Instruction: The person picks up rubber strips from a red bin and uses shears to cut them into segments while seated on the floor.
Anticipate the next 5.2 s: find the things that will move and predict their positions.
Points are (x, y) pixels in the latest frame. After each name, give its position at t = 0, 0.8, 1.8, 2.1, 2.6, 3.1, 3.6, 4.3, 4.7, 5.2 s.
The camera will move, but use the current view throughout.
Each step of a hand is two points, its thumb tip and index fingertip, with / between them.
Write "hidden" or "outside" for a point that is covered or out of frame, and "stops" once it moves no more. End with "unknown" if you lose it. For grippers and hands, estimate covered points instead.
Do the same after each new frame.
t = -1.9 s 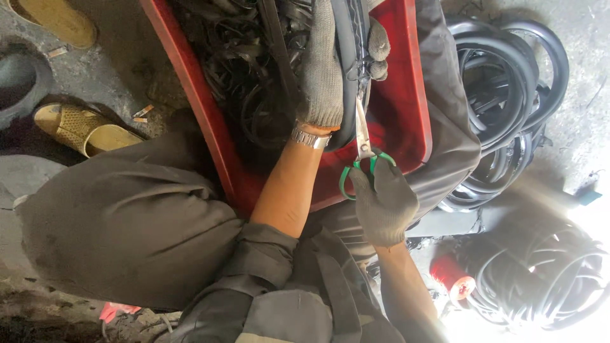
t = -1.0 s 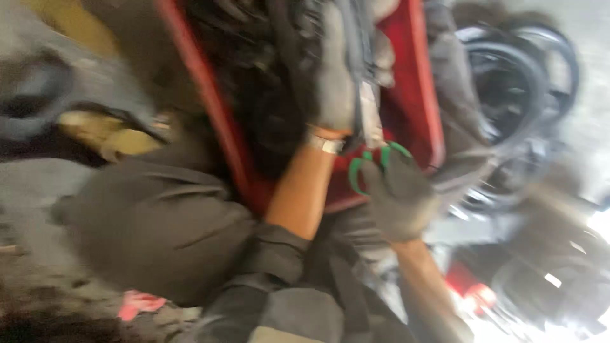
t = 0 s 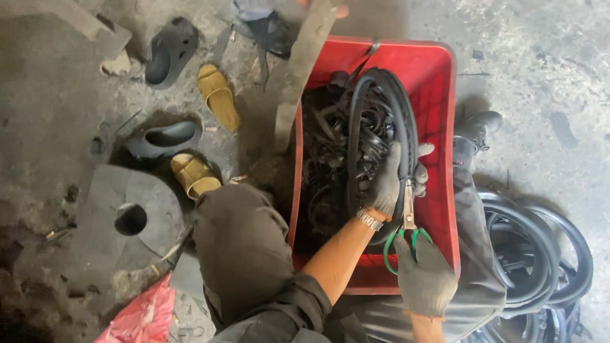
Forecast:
green-handled shears: (409, 221) (421, 230) (390, 229) (392, 224) (390, 222) (393, 218) (394, 213) (394, 210) (393, 202) (394, 225)
black rubber ring: (402, 138) (427, 146) (387, 146) (390, 149) (386, 151) (388, 152) stops
left hand: (394, 144)/(431, 154) (408, 144)/(432, 148) (373, 124)/(411, 124) (382, 120)/(409, 125) (375, 117)/(403, 147) (381, 119)/(407, 139) (382, 119)/(407, 131) (384, 124)/(414, 141) (382, 124)/(412, 135) (378, 125)/(407, 147)
right hand: (400, 241)/(411, 242) (415, 246)/(416, 244) (381, 246)/(396, 239) (383, 240)/(399, 236) (380, 239)/(397, 236) (384, 235)/(399, 231) (384, 230)/(399, 228) (381, 224)/(401, 213) (380, 218)/(401, 221) (385, 243)/(402, 234)

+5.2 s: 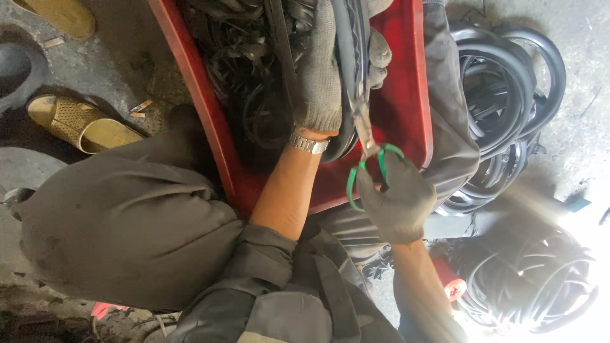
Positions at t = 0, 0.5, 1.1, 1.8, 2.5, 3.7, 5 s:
green-handled shears: (370, 146) (420, 178) (379, 150) (374, 139) (375, 118) (386, 51) (402, 151)
black rubber ring: (349, 50) (350, 52) (358, 51) (350, 51) (351, 50) (361, 46) (370, 54)
left hand: (323, 0)/(376, 30) (329, 1)/(384, 20) (319, 4)/(386, 45) (323, 14)/(375, 41) (326, 15)/(369, 36) (344, 28)/(376, 41) outside/(400, 9)
right hand: (361, 169)/(381, 155) (441, 172)/(419, 162) (371, 176)/(391, 166) (362, 163)/(384, 155) (362, 145)/(387, 134) (378, 82)/(402, 85) (397, 175)/(409, 161)

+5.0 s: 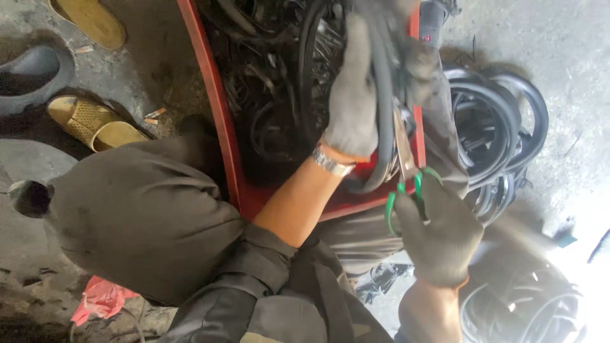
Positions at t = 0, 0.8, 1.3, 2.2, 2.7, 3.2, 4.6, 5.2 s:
green-handled shears: (408, 168) (388, 159) (383, 151) (385, 137) (389, 134) (391, 150) (383, 135) (389, 148)
black rubber ring: (383, 76) (387, 65) (382, 64) (387, 66) (388, 62) (391, 62) (376, 57) (381, 56)
left hand: (350, 22)/(413, 38) (369, 26)/(424, 25) (364, 26)/(410, 19) (377, 30)/(415, 32) (371, 34)/(419, 33) (377, 34)/(426, 31) (360, 43)/(404, 35) (366, 44)/(415, 43)
right hand: (402, 191)/(414, 177) (372, 176)/(390, 172) (370, 170)/(388, 164) (365, 157)/(389, 151) (374, 155)/(395, 154) (377, 170)/(396, 167) (370, 157)/(389, 156) (377, 164)/(397, 157)

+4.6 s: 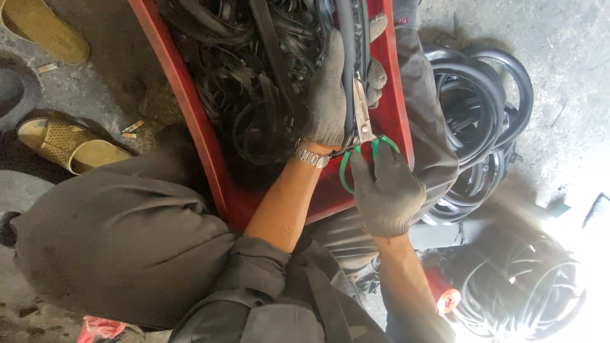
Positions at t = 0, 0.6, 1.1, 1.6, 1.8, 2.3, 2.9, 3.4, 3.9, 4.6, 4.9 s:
green-handled shears: (365, 131) (373, 143) (397, 148) (376, 176) (381, 177) (369, 169) (365, 147) (366, 154) (367, 139) (373, 150) (371, 149)
black rubber ring: (351, 52) (357, 51) (362, 52) (354, 64) (355, 64) (366, 62) (358, 65) stops
left hand: (332, 38)/(379, 28) (339, 39)/(390, 36) (342, 42)/(386, 39) (326, 42)/(394, 64) (317, 31)/(385, 58) (336, 23)/(391, 52) (331, 24)/(387, 47) (330, 22)/(383, 48) (333, 34)/(384, 55) (328, 27)/(376, 46) (329, 32)/(372, 40)
right hand: (354, 154)/(373, 152) (362, 161)/(381, 152) (388, 166)/(394, 154) (378, 189)/(360, 186) (368, 204)/(370, 187) (357, 189)/(374, 181) (350, 166)/(373, 163) (355, 171)/(378, 158) (351, 158)/(378, 147) (361, 172)/(382, 170) (358, 169)/(380, 168)

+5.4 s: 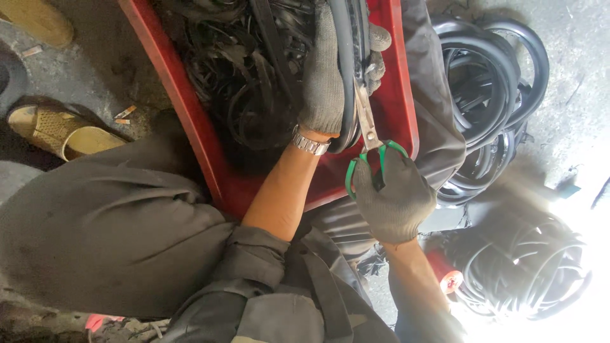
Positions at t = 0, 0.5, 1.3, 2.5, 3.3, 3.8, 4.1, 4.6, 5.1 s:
green-handled shears: (371, 138) (365, 134) (363, 121) (383, 87) (384, 110) (385, 161) (369, 165) (367, 156) (364, 154)
black rubber ring: (348, 48) (345, 47) (343, 50) (367, 54) (358, 56) (350, 59) (348, 56) stops
left hand: (321, 13)/(367, 18) (315, 8)/(365, 21) (316, 19)/(366, 37) (345, 22)/(386, 51) (330, 25)/(378, 50) (309, 13)/(387, 39) (312, 6)/(377, 41) (318, 16)/(377, 41) (311, 14)/(370, 41)
right hand: (357, 159)/(380, 153) (353, 155)/(374, 156) (351, 146)/(372, 140) (366, 115)/(383, 120) (380, 135)/(388, 126) (385, 179)/(379, 167) (361, 188)/(375, 175) (355, 176)/(376, 170) (355, 178)/(373, 169)

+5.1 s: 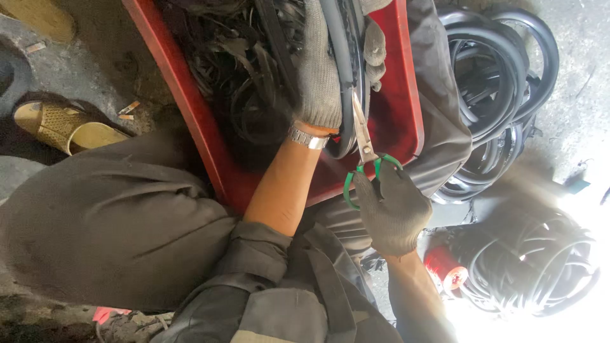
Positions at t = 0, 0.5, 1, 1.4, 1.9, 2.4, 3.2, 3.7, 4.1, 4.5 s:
green-handled shears: (367, 151) (371, 151) (371, 151) (371, 147) (367, 141) (368, 131) (362, 107) (357, 81) (358, 55) outside
black rubber ring: (345, 52) (343, 52) (342, 51) (345, 51) (342, 52) (341, 51) (337, 52) (336, 51) (341, 50) (356, 46)
left hand: (311, 6)/(372, 34) (308, 11)/(376, 6) (313, 10)/(367, 30) (318, 13)/(380, 22) (315, 9)/(365, 33) (313, 7)/(371, 24) outside/(370, 6) (312, 11)/(354, 21) (316, 15)/(364, 22) (338, 18)/(371, 53)
right hand: (357, 175)/(376, 165) (361, 174)/(383, 162) (362, 174)/(381, 162) (361, 171)/(383, 160) (356, 167)/(380, 151) (357, 157)/(380, 146) (351, 136)/(374, 126) (348, 112)/(371, 108) (352, 89)/(378, 90) (366, 37)/(389, 38)

